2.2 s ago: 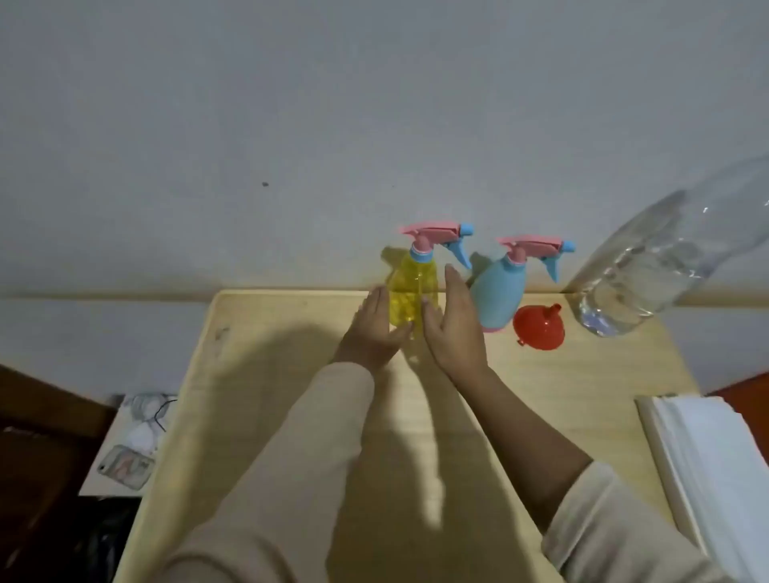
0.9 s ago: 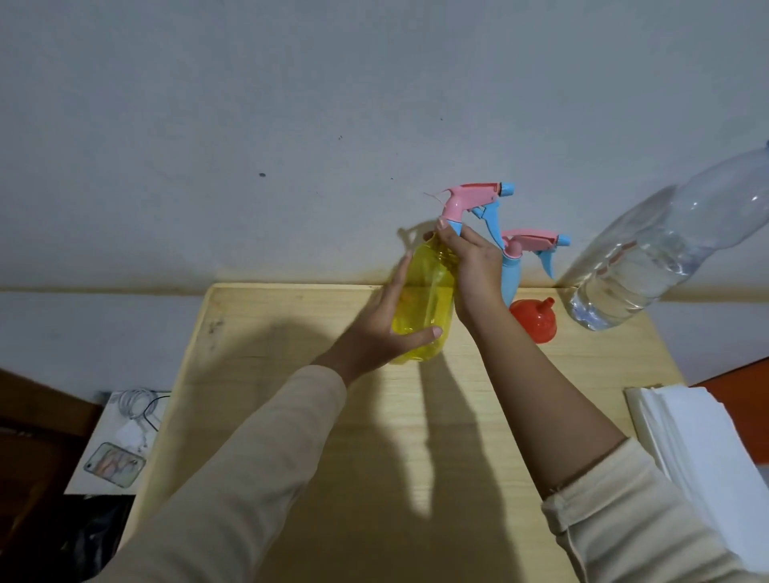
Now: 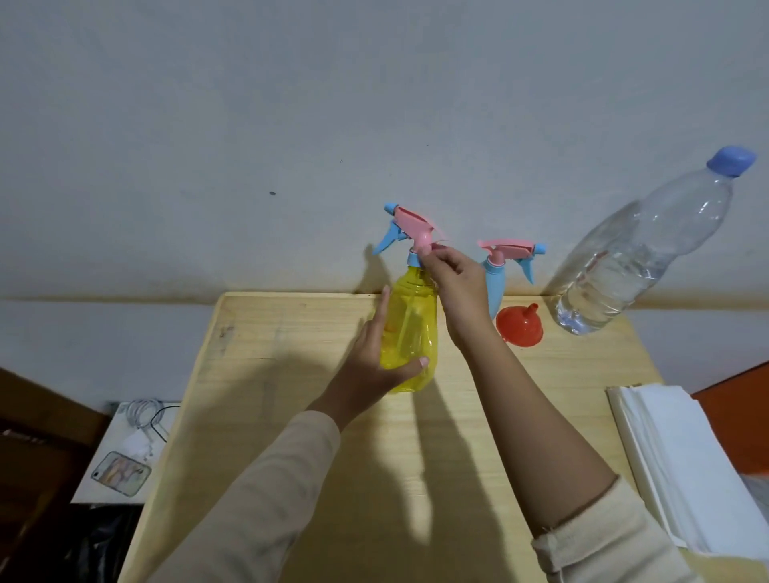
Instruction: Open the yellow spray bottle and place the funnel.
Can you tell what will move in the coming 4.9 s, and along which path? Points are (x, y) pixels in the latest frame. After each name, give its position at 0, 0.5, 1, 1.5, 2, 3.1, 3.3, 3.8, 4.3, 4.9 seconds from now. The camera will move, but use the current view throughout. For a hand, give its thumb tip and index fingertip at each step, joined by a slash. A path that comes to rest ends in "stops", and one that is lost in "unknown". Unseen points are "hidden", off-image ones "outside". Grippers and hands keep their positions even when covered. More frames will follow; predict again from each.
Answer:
yellow spray bottle body: (410, 331) (408, 345) (412, 346) (405, 352) (378, 344) (387, 364) stops
pink and blue spray head with tube: (412, 227) (418, 235) (431, 247) (492, 213) (504, 255) (447, 377) stops
red funnel: (520, 325) (520, 325) (520, 325) (520, 325) (520, 325) (520, 325) (520, 325) (519, 322) (508, 340) (506, 367)
left hand: (430, 358)/(390, 282) (425, 374)/(391, 297) (428, 375)/(394, 296) (419, 390)/(389, 310) (396, 377)/(353, 315) (402, 386)/(363, 338) (405, 373)/(360, 340) (402, 369)/(361, 338) stops
right hand: (421, 250)/(419, 254) (404, 266)/(409, 260) (423, 264)/(421, 258) (454, 237)/(465, 227) (481, 276)/(492, 280) (457, 392)/(464, 388) (459, 395)/(465, 388) (507, 329)/(543, 312) (489, 350)/(516, 322) (489, 381)/(513, 344)

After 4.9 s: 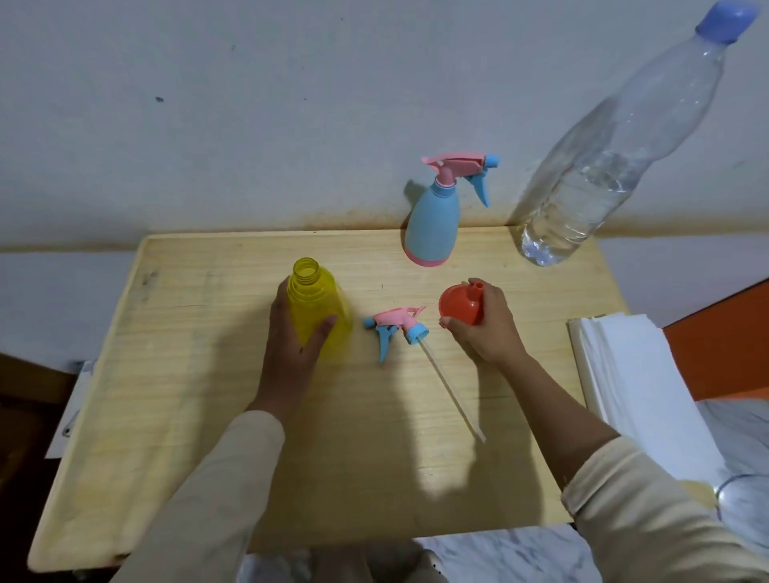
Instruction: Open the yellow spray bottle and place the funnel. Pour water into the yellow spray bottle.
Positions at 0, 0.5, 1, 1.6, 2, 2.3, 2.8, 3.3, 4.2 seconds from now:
red funnel: (461, 303) (455, 291) (402, 271) (338, 250) (306, 242) (276, 246) (270, 248) (294, 244) (294, 244)
left hand: (331, 312)/(292, 274) (331, 313)/(296, 276) (331, 312)/(294, 273) (332, 310)/(299, 275) (330, 311)/(296, 275) (331, 311)/(291, 269) (331, 310)/(300, 268) (333, 320)/(294, 278) (731, 154)/(659, 95)
right hand: (441, 319)/(469, 278) (425, 306)/(457, 265) (372, 288)/(399, 243) (316, 281)/(332, 236) (277, 261)/(294, 223) (230, 261)/(249, 213) (229, 262)/(246, 216) (243, 237)/(262, 176) (634, 249)/(656, 229)

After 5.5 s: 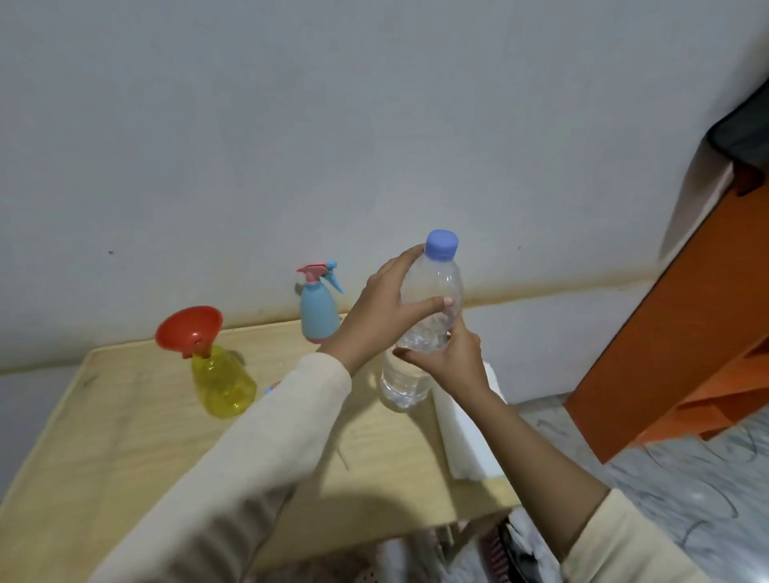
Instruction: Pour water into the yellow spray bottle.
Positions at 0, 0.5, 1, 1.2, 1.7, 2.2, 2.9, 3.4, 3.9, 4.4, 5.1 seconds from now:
clear plastic water bottle: (425, 325) (417, 407) (402, 419) (399, 423) (401, 426) (399, 422) (403, 436) (402, 422) (400, 415) (399, 413) (404, 399)
blue bottle cap: (441, 244) (432, 322) (404, 327) (405, 331) (403, 328) (405, 333) (407, 341) (373, 298) (298, 500) (301, 499) hidden
left hand: (451, 300)/(425, 248) (450, 385)/(417, 321) (417, 353)/(402, 306) (406, 330)/(410, 299) (420, 319)/(399, 295) (408, 333)/(413, 304) (438, 330)/(400, 317) (402, 290)/(379, 278) (318, 496)/(302, 476) (324, 493)/(304, 459) (431, 394)/(384, 320)
right hand: (396, 352)/(431, 309) (386, 444)/(424, 381) (376, 423)/(413, 324) (369, 413)/(402, 326) (368, 405)/(404, 323) (371, 412)/(407, 327) (372, 419)/(408, 329) (371, 416)/(413, 330) (374, 409)/(419, 333) (375, 410)/(423, 338) (374, 464)/(410, 393)

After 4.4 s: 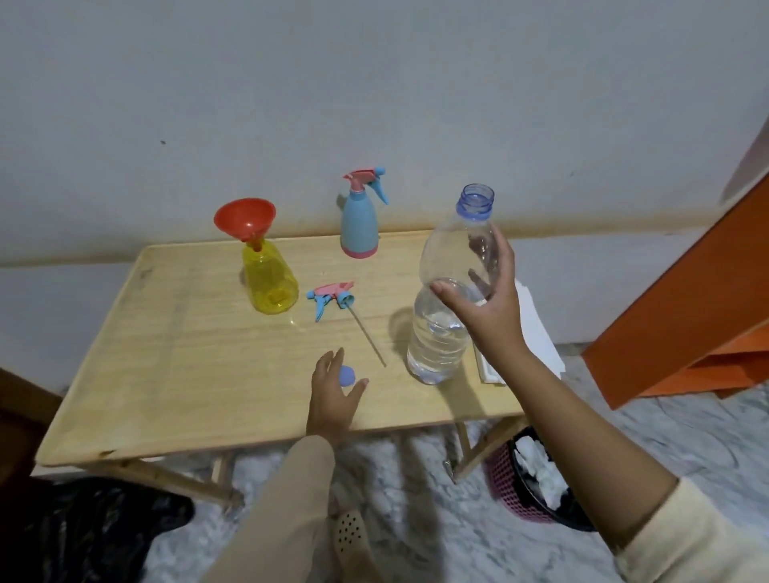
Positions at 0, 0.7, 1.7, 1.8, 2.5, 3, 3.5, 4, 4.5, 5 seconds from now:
clear plastic water bottle: (452, 295) (454, 289) (369, 213) (372, 220) (379, 235) (381, 225) stops
left hand: (364, 379)/(346, 350) (489, 273)/(452, 194) (325, 172)/(281, 150) (318, 184)/(276, 169) (304, 214)/(278, 212) (305, 216)/(283, 215) (303, 218)/(285, 219) (308, 214)/(291, 217) (307, 212)/(289, 217) (303, 208)/(286, 212)
right hand: (434, 283)/(484, 223) (417, 349)/(456, 290) (386, 269)/(402, 197) (394, 273)/(399, 199) (405, 269)/(388, 199) (410, 254)/(387, 184) (412, 247)/(386, 177) (415, 246)/(389, 176) (415, 250)/(391, 179) (409, 252)/(387, 182)

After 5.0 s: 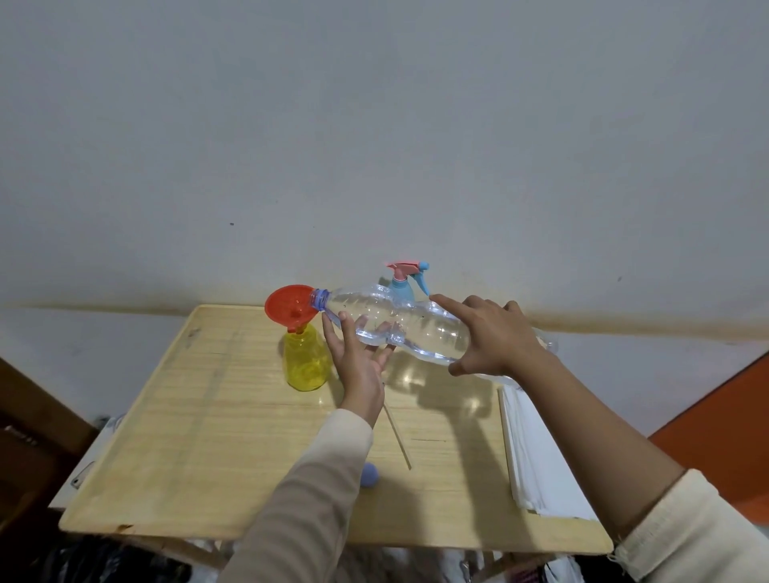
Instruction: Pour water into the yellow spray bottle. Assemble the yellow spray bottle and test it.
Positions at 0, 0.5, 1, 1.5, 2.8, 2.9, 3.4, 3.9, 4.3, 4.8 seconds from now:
clear plastic water bottle: (425, 329) (415, 336) (471, 339) (494, 348) (507, 344) stops
left hand: (349, 309)/(332, 306) (369, 297)/(339, 279) (478, 307)/(457, 260) (507, 330)/(497, 278) (390, 431)/(359, 409) (363, 436)/(334, 411) (274, 357)/(255, 339) (304, 349)/(298, 336) (307, 346)/(298, 330) (309, 345)/(303, 328)
right hand: (448, 362)/(432, 291) (430, 386)/(443, 310) (443, 392)/(493, 334) (458, 394)/(514, 348) (449, 438)/(444, 395) (427, 433)/(423, 391) (294, 325)/(327, 285) (274, 327)/(303, 281) (277, 325)/(305, 280) (282, 320)/(310, 275)

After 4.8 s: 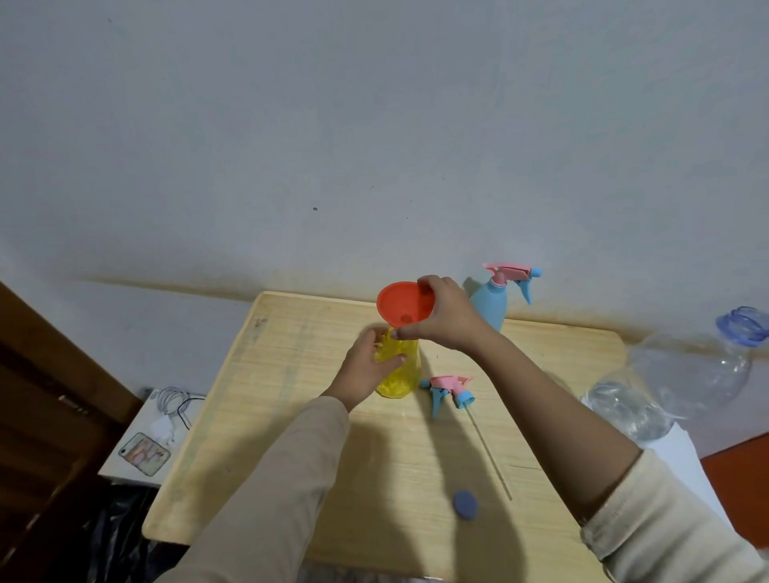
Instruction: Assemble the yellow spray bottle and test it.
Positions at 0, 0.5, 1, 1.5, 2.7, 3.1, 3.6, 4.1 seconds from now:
red funnel: (405, 304) (407, 300) (407, 297) (407, 301) (508, 388) (503, 402) (508, 396) (520, 399)
right hand: (390, 331)/(415, 277) (392, 327)/(417, 272) (390, 324)/(418, 269) (390, 326)/(419, 273) (488, 402)/(529, 375) (482, 411)/(524, 384) (486, 404)/(525, 381) (459, 385)/(470, 371)

